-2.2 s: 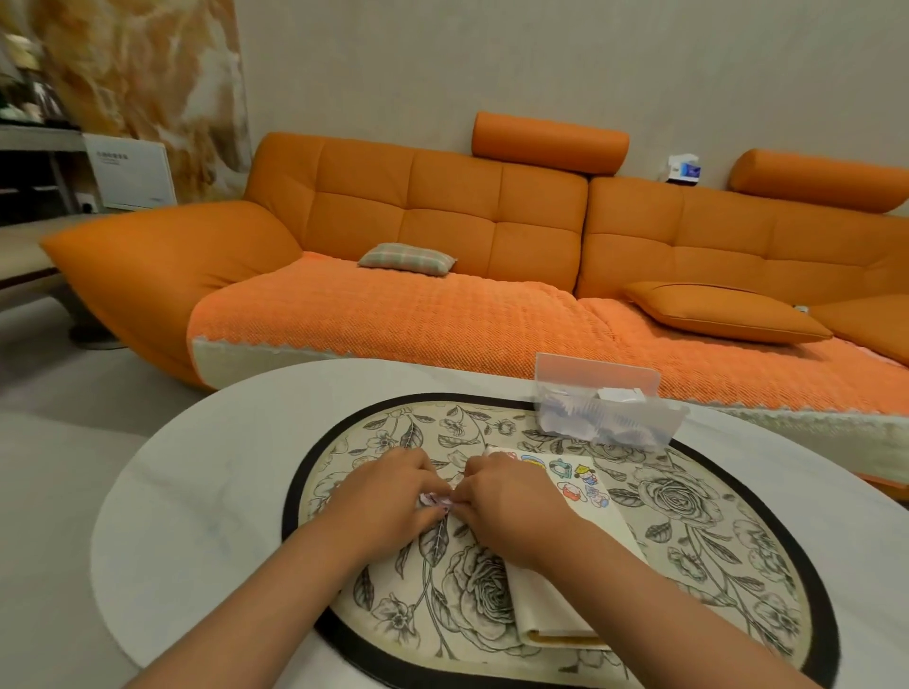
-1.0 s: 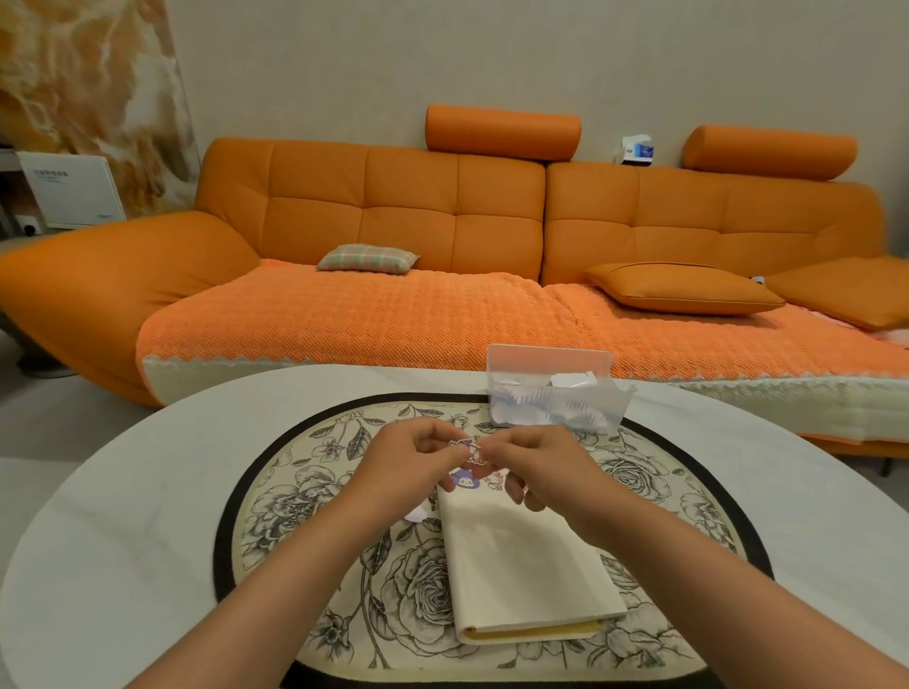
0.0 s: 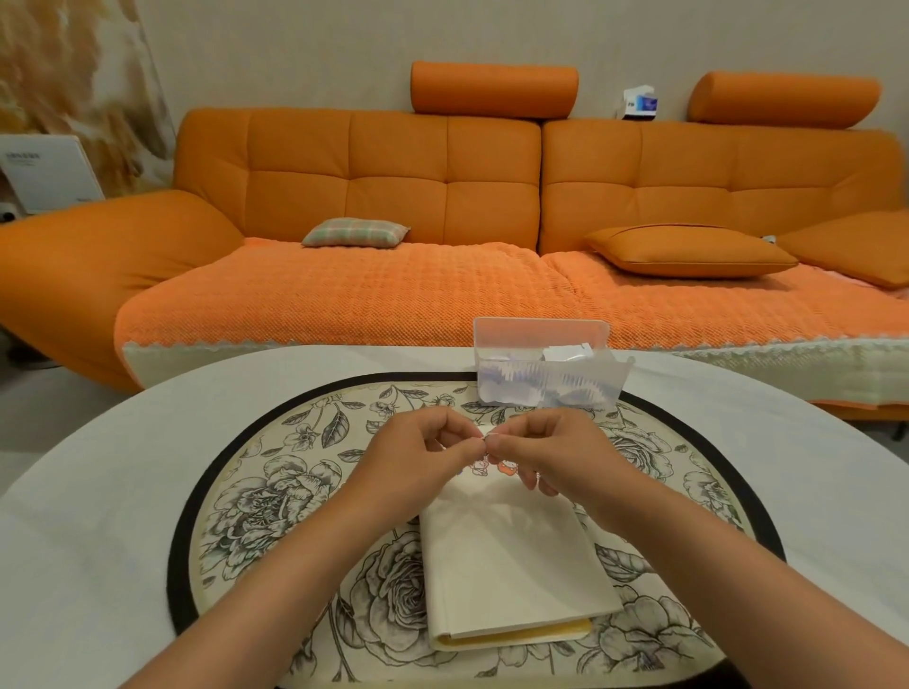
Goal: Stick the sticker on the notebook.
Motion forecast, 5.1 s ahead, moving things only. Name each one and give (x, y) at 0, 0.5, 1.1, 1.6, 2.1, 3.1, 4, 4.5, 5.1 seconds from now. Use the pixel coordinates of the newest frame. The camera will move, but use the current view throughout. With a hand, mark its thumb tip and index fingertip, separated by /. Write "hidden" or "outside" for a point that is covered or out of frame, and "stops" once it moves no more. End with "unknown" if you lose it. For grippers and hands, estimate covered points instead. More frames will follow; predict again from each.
red cartoon girl sticker: (483, 446) (483, 445) (478, 417) (470, 424) (475, 430) (478, 440) stops
left hand: (490, 441)/(484, 442) (481, 439)/(481, 449) (473, 417)/(479, 426) (467, 419)/(467, 428) (474, 425)/(474, 433) stops
right hand: (486, 441)/(487, 449) (490, 439)/(484, 451) (478, 419)/(485, 425) (474, 417)/(474, 432) (477, 427)/(479, 433) (485, 425)/(482, 447) (487, 419)/(478, 442) (487, 419)/(481, 438) (487, 418)/(488, 448)

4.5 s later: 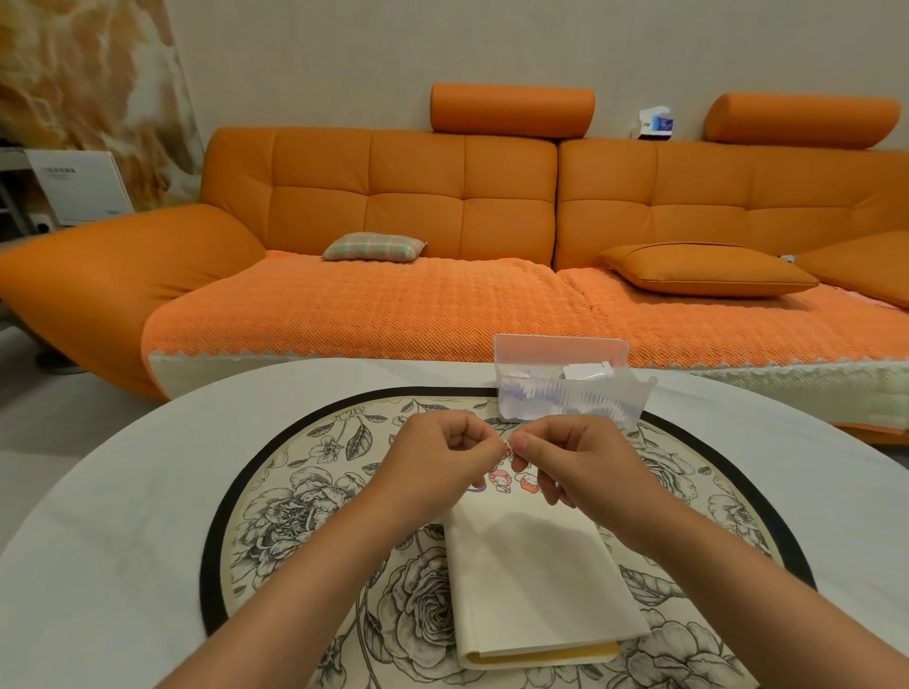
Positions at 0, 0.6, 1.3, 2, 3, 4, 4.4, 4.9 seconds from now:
red cartoon girl sticker: (507, 453) (509, 452) (514, 451) (516, 447) (516, 443) (516, 440) (515, 438) (458, 415)
left hand: (499, 443)/(501, 455) (501, 447)/(504, 457) (513, 443)/(509, 445) (512, 441)/(519, 457) (512, 441)/(520, 451) (510, 438)/(515, 451) (516, 439)/(515, 444) (449, 414)/(448, 429)
right hand: (515, 438)/(508, 457) (514, 437)/(516, 467) (519, 441)/(512, 466) (519, 442)/(512, 456) (520, 439)/(515, 455) (518, 431)/(512, 446) (521, 430)/(515, 445) (536, 364)/(533, 375)

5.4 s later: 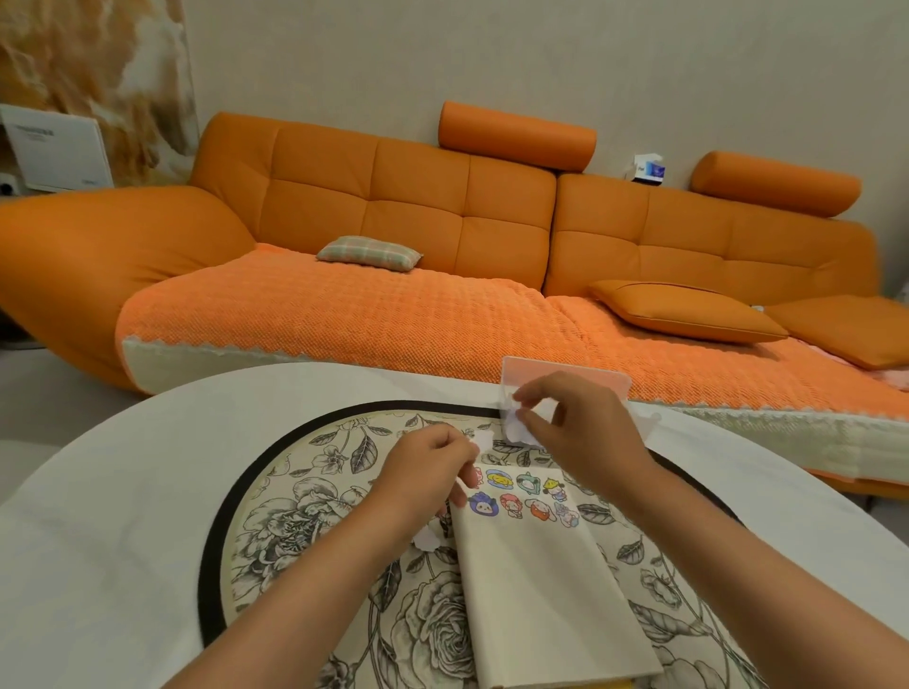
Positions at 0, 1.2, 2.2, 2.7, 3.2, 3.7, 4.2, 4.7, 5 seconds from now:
red cartoon girl sticker: (480, 442) (495, 471) (487, 533) (480, 536) (476, 538) stops
left hand: (467, 447)/(474, 465) (498, 480)/(495, 502) (464, 497)/(485, 483) (468, 498)/(483, 486) (473, 504)/(480, 488) (472, 534)/(468, 526) (483, 557)/(489, 513) (475, 568)/(488, 533) (480, 571)/(486, 541)
right hand: (520, 412)/(514, 398) (500, 481)/(502, 496) (486, 519)/(505, 549) (478, 524)/(507, 560) (476, 537)/(480, 521) (503, 566)/(461, 518) (496, 573)/(470, 547) (497, 591)/(473, 570) (496, 583)/(475, 567)

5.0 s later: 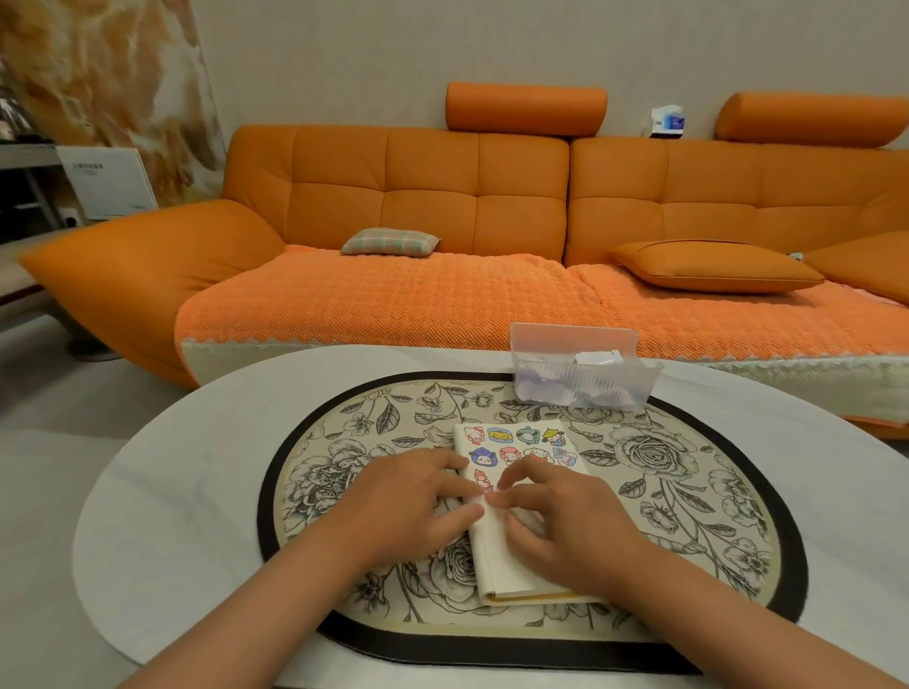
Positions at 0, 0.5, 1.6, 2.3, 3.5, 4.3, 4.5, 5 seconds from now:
pink cartoon sticker: hidden hidden (495, 439) (529, 432) (531, 431) (523, 423) (526, 426) (532, 427)
left hand: (484, 501)/(492, 479) (414, 465)/(423, 434) (490, 436)/(487, 433) (532, 428)/(528, 427) (526, 426)/(528, 439) stops
right hand: (498, 510)/(482, 501) (423, 477)/(419, 452) (502, 434)/(499, 441) (534, 428)/(532, 437) (536, 434)/(540, 440) (536, 421)/(527, 434) (538, 424)/(529, 437) (539, 423)/(535, 444)

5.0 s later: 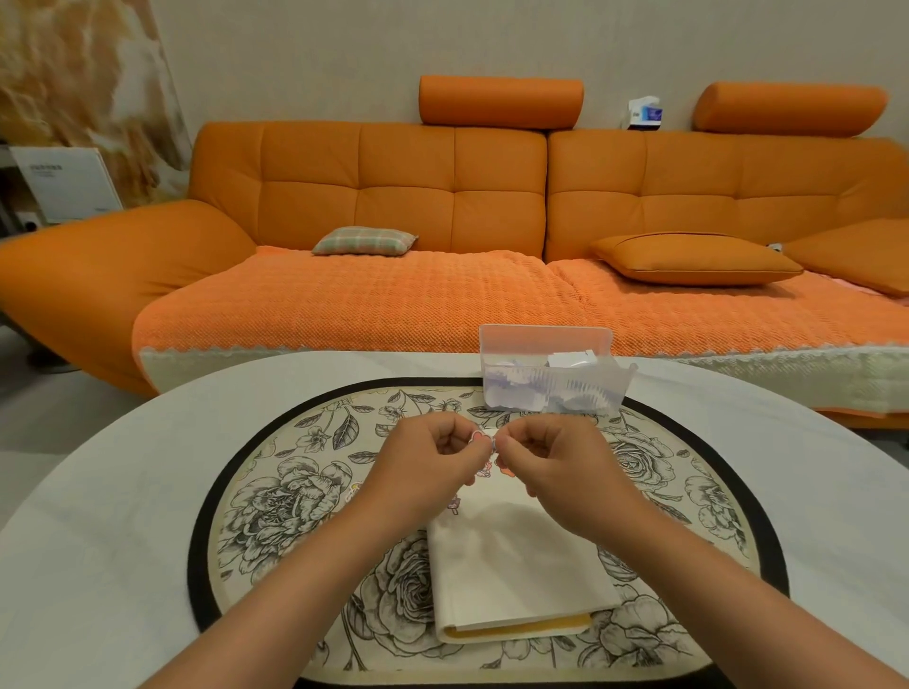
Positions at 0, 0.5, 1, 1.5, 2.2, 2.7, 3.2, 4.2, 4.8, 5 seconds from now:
pink cartoon sticker: (491, 442) (494, 444) (496, 440) (492, 444) (494, 435) (494, 429) (475, 423) (429, 403) (467, 414) (485, 389)
white sticker backing paper: hidden hidden hidden hidden hidden (498, 430) (491, 424) (465, 388) hidden hidden
left hand: (484, 438)/(486, 453) (487, 440)/(490, 456) (490, 436)/(497, 447) (487, 441)/(490, 458) (490, 430)/(496, 448) (484, 427)/(498, 438) (472, 425)/(476, 435) (428, 412)/(433, 428) (462, 411)/(468, 442) (442, 380)/(473, 423)
right hand: (499, 437)/(494, 460) (503, 444)/(498, 468) (502, 432)/(493, 446) (498, 440)/(489, 452) (497, 427)/(491, 440) (506, 424)/(496, 436) (506, 414)/(503, 432) (465, 388)/(461, 379) (476, 418)/(478, 419) (487, 387)/(488, 398)

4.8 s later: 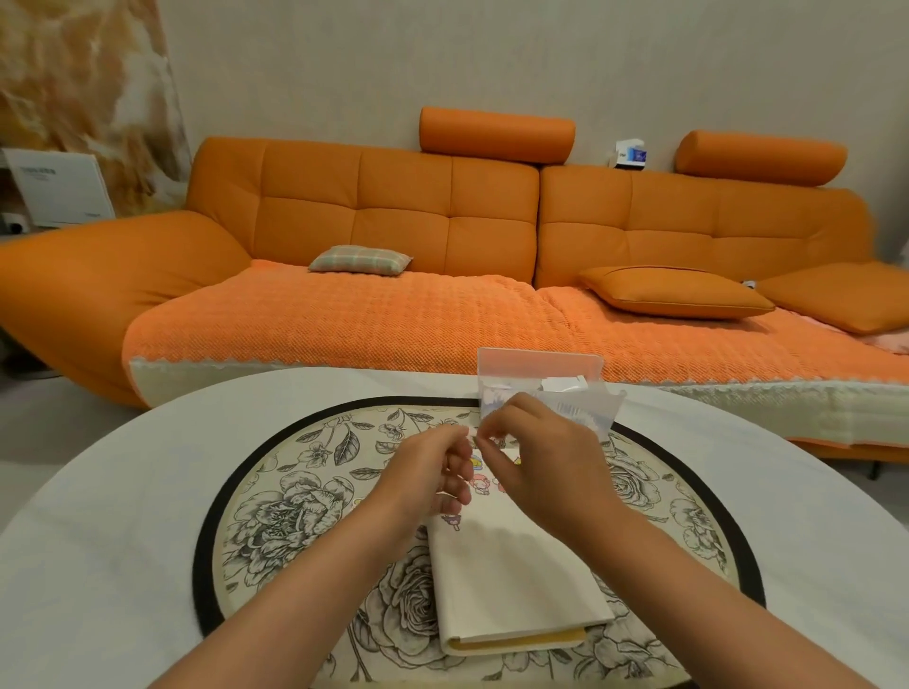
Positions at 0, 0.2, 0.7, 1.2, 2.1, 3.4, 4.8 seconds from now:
pink cartoon sticker: (472, 433) (490, 410) (477, 433) (481, 447) (470, 505) (470, 507) (451, 505)
left hand: (467, 431)/(472, 461) (449, 401)/(476, 443) (470, 436)/(476, 453) (479, 445)/(474, 467) (444, 470)/(455, 455) (470, 534)/(471, 521) (384, 478)/(392, 433)
right hand: (480, 438)/(482, 439) (492, 409)/(492, 419) (494, 431)/(486, 446) (483, 437)/(493, 451) (468, 493)/(490, 518) (485, 533)/(468, 507) (428, 498)/(414, 475)

